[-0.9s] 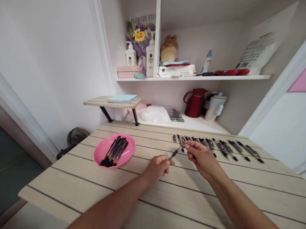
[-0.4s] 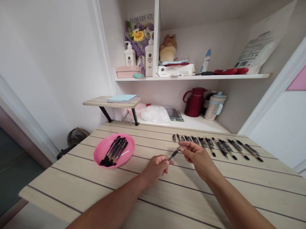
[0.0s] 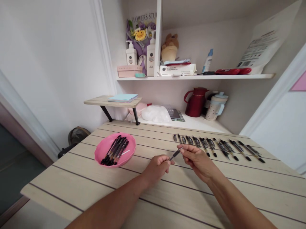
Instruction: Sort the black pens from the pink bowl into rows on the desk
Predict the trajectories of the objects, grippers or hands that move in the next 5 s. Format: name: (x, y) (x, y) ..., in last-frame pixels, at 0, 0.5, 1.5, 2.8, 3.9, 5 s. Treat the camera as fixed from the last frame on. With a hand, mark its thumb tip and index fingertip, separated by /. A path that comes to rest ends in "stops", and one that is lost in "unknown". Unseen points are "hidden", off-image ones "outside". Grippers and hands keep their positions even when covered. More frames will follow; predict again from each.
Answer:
black pen: (174, 156) (174, 156) (174, 157) (163, 147) (175, 156) (146, 137)
clear and black pen cap: (175, 138) (175, 138) (175, 138) hidden (183, 146) (154, 132)
small metal pen tip: (181, 149) (182, 149) (181, 150) (167, 139) hidden hidden
left hand: (169, 163)/(174, 166) (171, 162)/(176, 163) (170, 163)/(176, 165) (162, 154)/(165, 157) (171, 163)/(174, 166) (141, 144)/(146, 141)
right hand: (181, 150)/(178, 148) (184, 148)/(179, 146) (181, 150)/(179, 150) (174, 135)/(174, 135) (183, 148)/(182, 143) (175, 155)/(172, 156)

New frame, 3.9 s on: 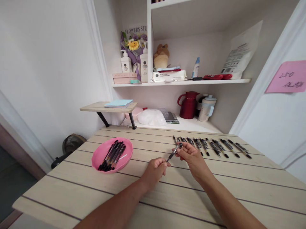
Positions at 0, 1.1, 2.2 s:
black pen: (170, 157) (142, 141) (118, 153)
clear and black pen cap: (177, 148) (150, 135) (115, 146)
left hand: (167, 165)/(170, 168) (138, 148)/(143, 145) (164, 156)/(163, 157)
right hand: (177, 149)/(177, 145) (170, 156)/(168, 157) (173, 151)/(174, 156)

